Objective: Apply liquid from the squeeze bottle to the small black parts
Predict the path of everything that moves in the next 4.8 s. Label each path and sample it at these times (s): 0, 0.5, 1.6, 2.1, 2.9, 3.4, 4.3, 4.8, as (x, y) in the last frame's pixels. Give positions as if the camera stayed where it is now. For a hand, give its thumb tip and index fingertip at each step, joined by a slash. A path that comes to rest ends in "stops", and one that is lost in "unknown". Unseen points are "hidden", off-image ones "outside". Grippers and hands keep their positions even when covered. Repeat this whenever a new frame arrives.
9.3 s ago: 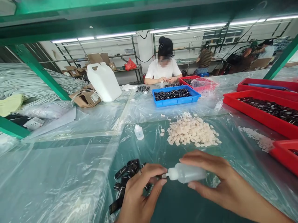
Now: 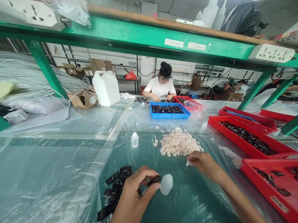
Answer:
small black plastic shell: (155, 180) (157, 186) hidden hidden (149, 184) (152, 187) (153, 192) (221, 156)
small whitish plastic insert: (188, 164) (170, 183) hidden hidden hidden hidden hidden hidden
small translucent plastic cap: hidden hidden hidden hidden (164, 173) (158, 184) (159, 191) hidden
left hand: (159, 178)/(160, 182) (162, 185)/(163, 192) unknown
right hand: (186, 161)/(189, 163) (173, 185)/(173, 186) (220, 145)/(220, 142) (217, 148)/(217, 145) (163, 172)/(161, 170) (161, 186)/(157, 186) (162, 195)/(158, 193) (222, 154)/(222, 156)

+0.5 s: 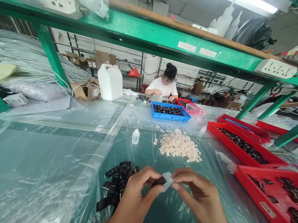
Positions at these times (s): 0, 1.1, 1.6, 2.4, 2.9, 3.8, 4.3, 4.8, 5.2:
small black plastic shell: (159, 181) hidden hidden (152, 180) (155, 182) (155, 187) (219, 160) hidden hidden
small translucent plastic cap: hidden hidden hidden (167, 169) (161, 180) (161, 186) hidden hidden hidden
right hand: (175, 182)/(175, 183) (218, 150)/(219, 147) (214, 153)/(214, 150) (167, 169)/(165, 167) (163, 182)/(161, 182) (164, 190)/(161, 188) (221, 158)/(221, 160) (228, 175)/(223, 174) (177, 171)/(170, 164)

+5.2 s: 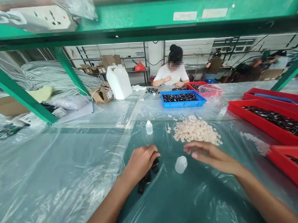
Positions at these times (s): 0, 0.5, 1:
translucent squeeze bottle: (181, 165) (185, 159) (191, 161)
left hand: (158, 153)/(154, 157) (165, 156)/(167, 162) (168, 157)/(175, 155)
right hand: (190, 154)/(183, 149) (184, 164)/(181, 158) (190, 165)/(187, 152)

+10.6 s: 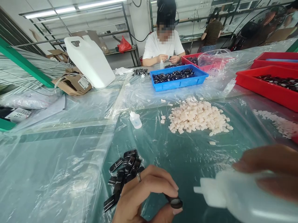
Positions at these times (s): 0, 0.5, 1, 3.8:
translucent squeeze bottle: hidden (179, 178) (177, 187) (177, 187)

